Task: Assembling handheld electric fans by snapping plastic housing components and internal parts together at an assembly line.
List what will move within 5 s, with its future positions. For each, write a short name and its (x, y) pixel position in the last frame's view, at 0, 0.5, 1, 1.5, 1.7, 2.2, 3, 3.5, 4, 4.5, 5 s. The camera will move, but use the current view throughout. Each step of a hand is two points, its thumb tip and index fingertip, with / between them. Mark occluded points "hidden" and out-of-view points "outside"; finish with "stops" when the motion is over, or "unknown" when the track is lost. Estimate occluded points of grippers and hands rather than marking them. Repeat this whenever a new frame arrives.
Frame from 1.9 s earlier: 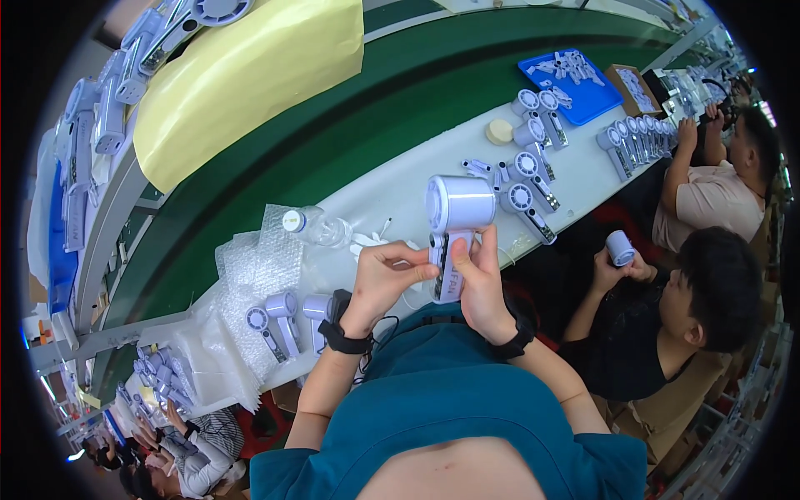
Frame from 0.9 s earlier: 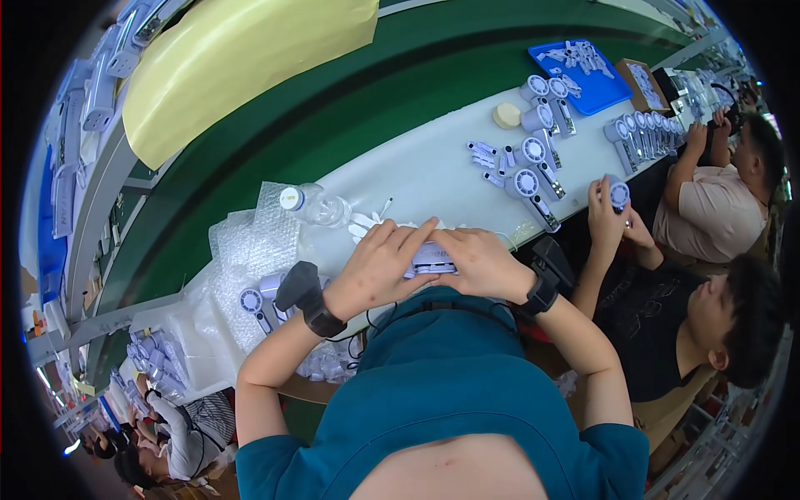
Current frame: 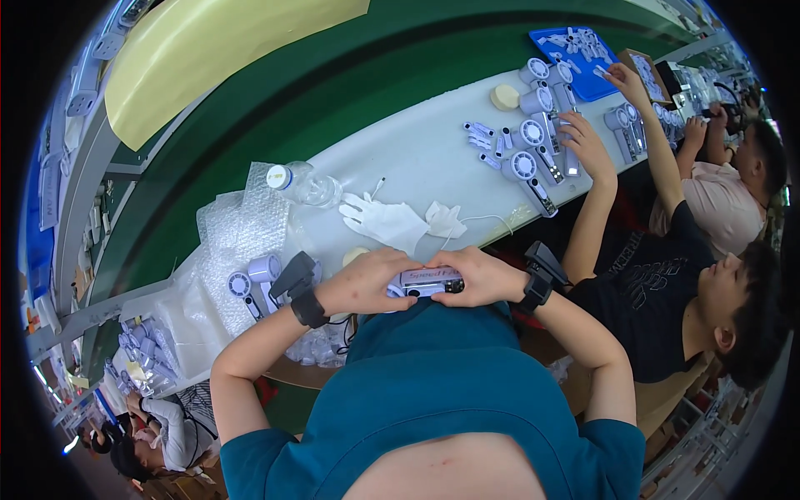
lavender handheld fan: (425, 282) (439, 244) (604, 107) (587, 117) (587, 120) (595, 118) stops
lavender handheld fan: (566, 144) (566, 144) (566, 144) (566, 144) (566, 144) (575, 138) (472, 186) (478, 190) stops
lavender handheld fan: (530, 179) (530, 179) (530, 179) (530, 179) (530, 179) (530, 179) (530, 179) (524, 184) (508, 177) (488, 146) (488, 146)
lavender handheld fan: (539, 146) (539, 146) (539, 146) (539, 146) (539, 146) (539, 146) (539, 146) (539, 146) (539, 146) (535, 144) (523, 154)
bunch of small lavender plastic covers: (484, 136) (484, 136) (484, 136) (484, 136) (484, 136) (484, 136) (484, 136) (492, 160) (477, 143) (444, 115) (419, 92)
left hand: (411, 302)/(420, 271) (428, 252)/(433, 227) (447, 195)/(448, 188) (462, 195)/(464, 191) (470, 204)/(473, 199) (461, 209)/(463, 204) (464, 139)/(455, 116) (480, 178)/(500, 156) (474, 158)/(480, 142) (446, 132)/(450, 117) (418, 97)/(415, 88)
right hand: (439, 299)/(430, 273) (457, 258)/(457, 245) (588, 119)/(593, 134) (576, 137)/(582, 143) (578, 136)/(584, 142) (564, 144)/(588, 137) (481, 200)/(496, 177) (517, 199)/(531, 188) (501, 189)/(514, 178) (504, 176)/(524, 152) (506, 186)/(515, 164)

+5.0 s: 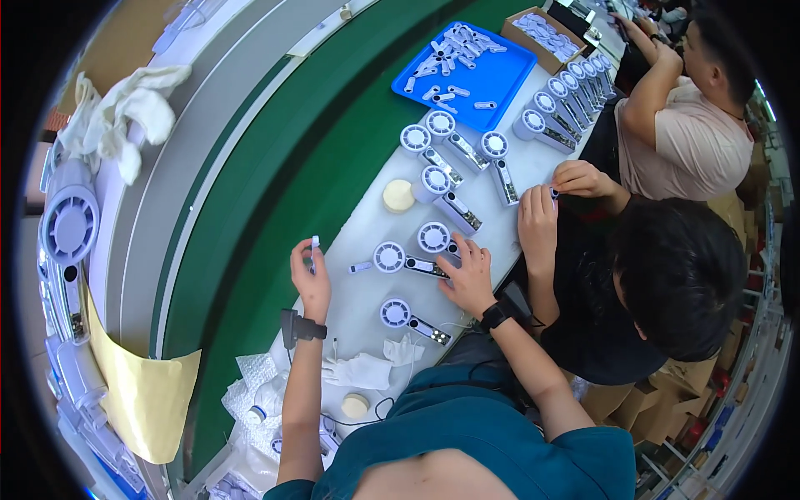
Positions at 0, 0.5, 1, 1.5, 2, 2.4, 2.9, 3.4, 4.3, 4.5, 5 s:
lavender handheld fan: (410, 320) (410, 320) (410, 320) (410, 320) (410, 320) (410, 320) (410, 320) (410, 320) (374, 294) (349, 275) (349, 278)
lavender handheld fan: (404, 261) (363, 249) stops
lavender handheld fan: (442, 244) (402, 230) (404, 236) (404, 236) (404, 236) (404, 236) (402, 213) (383, 204) stops
lavender handheld fan: (442, 195) (442, 195) (452, 204) (434, 222) (393, 261) (393, 261) (418, 193) (397, 180) stops
round cream sponge pad: (399, 195) (399, 195) (399, 195) (384, 180) (176, 157) (159, 51) stops
bunch of small lavender plastic covers: (314, 249) (306, 278) (314, 296) (317, 309) (330, 339) (329, 358) (337, 351) (464, 239) (463, 231) stops
small lavender plastic cover: (361, 266) (361, 266) (361, 266) (361, 266) (361, 266) (361, 266) (361, 266) (361, 266) (332, 296) (332, 320) (425, 313)
left hand: (318, 250)/(310, 241) (302, 276)/(298, 268) (308, 292)/(304, 284) (312, 306)/(307, 298) (324, 336)/(320, 328) (320, 356)/(315, 344) (330, 348)/(326, 336) (465, 243)/(461, 229) (341, 295)/(333, 293) (335, 324)/(331, 324) (438, 318)/(427, 299)
right hand: (444, 280)/(440, 258) (402, 266)/(402, 247) (450, 227)/(463, 213) (411, 192)/(386, 169) (189, 223)/(131, 148) (371, 196)/(388, 161) (413, 232)/(425, 217) (480, 294)/(477, 293) (409, 314)/(412, 295) (387, 296)/(388, 277) (427, 307)/(425, 307)

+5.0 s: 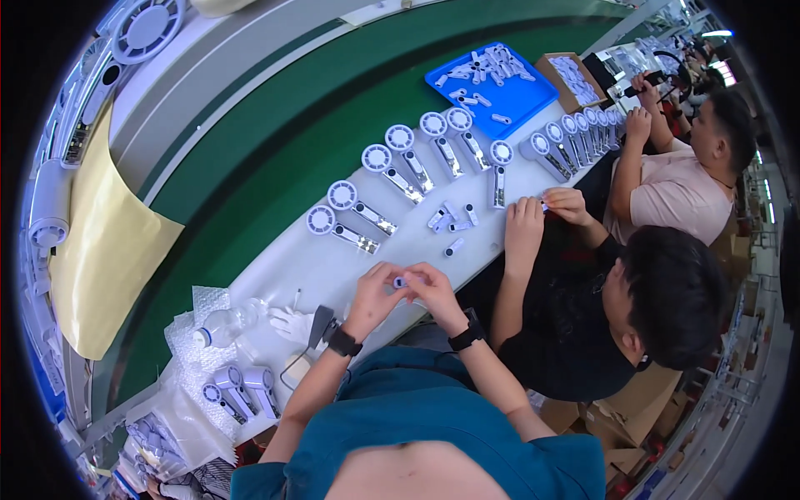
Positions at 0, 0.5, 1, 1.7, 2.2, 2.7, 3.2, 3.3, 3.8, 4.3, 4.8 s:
small lavender plastic cover: (399, 282) (444, 259) hidden hidden hidden hidden hidden hidden hidden hidden hidden
white work glove: (294, 325) (294, 325) (294, 325) (298, 328) (326, 271) stops
white charging cable: hidden (412, 305) (412, 305) (412, 305) (412, 305) (447, 256) (429, 285) (417, 310) (398, 304) (398, 307) (419, 298)
lavender handheld fan: (260, 386) (260, 386) (260, 386) (258, 378) (265, 382) (262, 397) (267, 384) (283, 368) (309, 352) (270, 359) (251, 385)
left hand: (409, 292)/(404, 271) (337, 321)/(333, 307) (294, 405)/(279, 403) (274, 377)/(267, 375) (268, 384)/(285, 370) (285, 401)/(257, 387) (260, 365)/(293, 370) (272, 345)/(308, 351) (298, 327)/(331, 344) (263, 358)/(315, 349) (314, 393)/(247, 367)
right hand: (403, 278)/(399, 279) (442, 256)/(442, 250) (352, 268)/(348, 256) (319, 316)/(319, 307) (294, 373)/(287, 352) (314, 299)/(313, 289) (361, 383)/(353, 382) (354, 404)/(349, 402) (348, 404)/(354, 405) (348, 397)/(346, 404) (354, 392)/(351, 407)

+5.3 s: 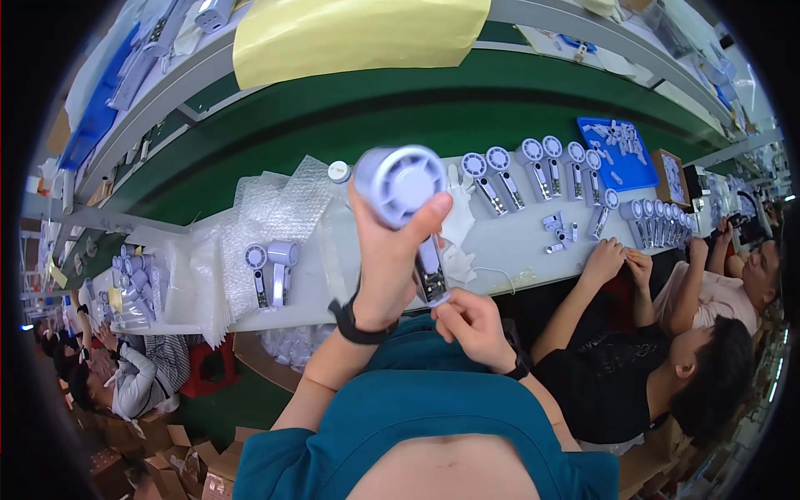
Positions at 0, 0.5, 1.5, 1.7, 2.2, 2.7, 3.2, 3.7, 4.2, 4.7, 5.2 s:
white charging cable: (442, 306) (473, 298) (469, 280) (471, 300) (480, 302) (478, 278) (431, 298) (448, 302) (453, 312) (467, 312) hidden
lavender handheld fan: (410, 215) (444, 235) (441, 137) (414, 117) (391, 118) (352, 121) stops
lavender handheld fan: (281, 265) (281, 265) (281, 265) (281, 265) (281, 265) (281, 265) (321, 273) (411, 244) (428, 225) (376, 162) (477, 262)
left hand: (441, 211)/(401, 169) (369, 186)/(494, 204) (457, 160)/(434, 157) (424, 128)/(398, 130) (396, 129)/(385, 124) (322, 268)/(294, 265) (334, 270)/(346, 273) (413, 227)/(431, 245) (409, 226)/(439, 223) (387, 169)/(361, 156) (470, 291)/(455, 254)
right hand: (449, 303)/(439, 318) (475, 317)/(463, 291) (499, 247)/(486, 251) (497, 258)/(486, 268) (507, 265)/(492, 270) (494, 252)/(483, 253) (426, 295)/(421, 298) (448, 303)/(445, 312) (456, 305)/(445, 311) (483, 304)/(459, 306) (533, 246)/(520, 214)

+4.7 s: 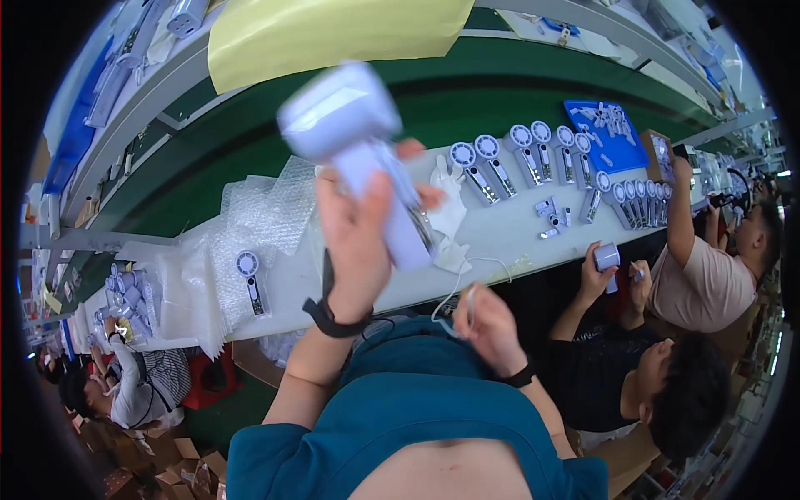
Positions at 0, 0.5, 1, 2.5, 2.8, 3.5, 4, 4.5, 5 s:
white charging cable: (465, 302) hidden hidden (490, 290) (479, 270) (447, 256) (459, 244) (458, 263) (357, 311)
lavender handheld fan: (361, 156) (481, 252) (471, 242) (289, 144) stops
lavender handheld fan: (250, 278) (250, 278) (250, 278) (250, 278) (250, 278) (250, 278) (250, 278) (261, 275) (324, 272)
clear bubble wrap bag: (290, 204) (290, 204) (290, 204) (290, 204) (290, 204) (278, 235) (258, 230) stops
left hand: (375, 164)/(346, 151) (469, 284)/(450, 246) (465, 295)/(442, 253) (384, 136)/(365, 136) (400, 243)/(402, 249) (302, 228)/(281, 210) (250, 252)/(230, 245) (276, 299)/(260, 297) (324, 266)/(348, 270)
right hand: (482, 294)/(457, 298) (531, 234)/(515, 200) (522, 212)/(495, 220) (515, 277)/(508, 272) (496, 242)/(488, 238) (454, 246)/(446, 243) (462, 238)/(454, 235) (464, 248)/(454, 246) (364, 317)/(367, 320)

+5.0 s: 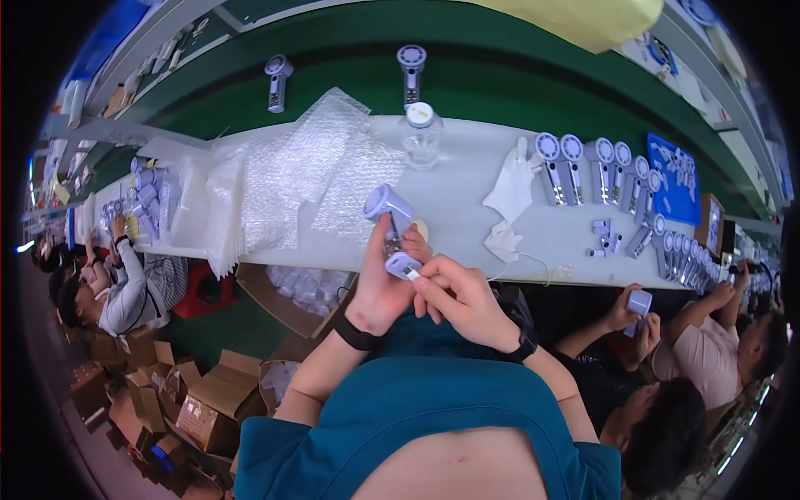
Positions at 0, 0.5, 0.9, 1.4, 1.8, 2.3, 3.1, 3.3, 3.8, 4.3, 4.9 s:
white charging cable: (414, 276) (455, 295) (490, 299) (490, 332) hidden hidden (593, 242) (582, 249) (573, 239) (564, 228) (538, 253)
lavender handheld fan: (394, 225) (424, 213) (455, 218) (560, 234) (578, 297) (570, 266) (575, 282) (138, 460) (48, 359) (195, 173) hidden
left hand: (385, 215)/(411, 227) (407, 230)/(444, 229) (479, 255)/(456, 232) (552, 291)/(520, 232) (552, 312)/(560, 279) (515, 250)/(539, 301) (386, 224)/(420, 175) (77, 343)/(59, 376) (103, 345)/(96, 309) (170, 195)/(185, 170) (387, 84)/(384, 66)
right hand: (420, 285)/(420, 289) (458, 294)/(453, 305) (501, 279)/(483, 290) (522, 325)/(504, 333) (608, 274)/(580, 245) (624, 250)/(591, 225) (613, 237)/(587, 223) (602, 238)/(577, 231) (591, 224)/(568, 223) (582, 213)/(560, 214) (550, 245)/(534, 246)

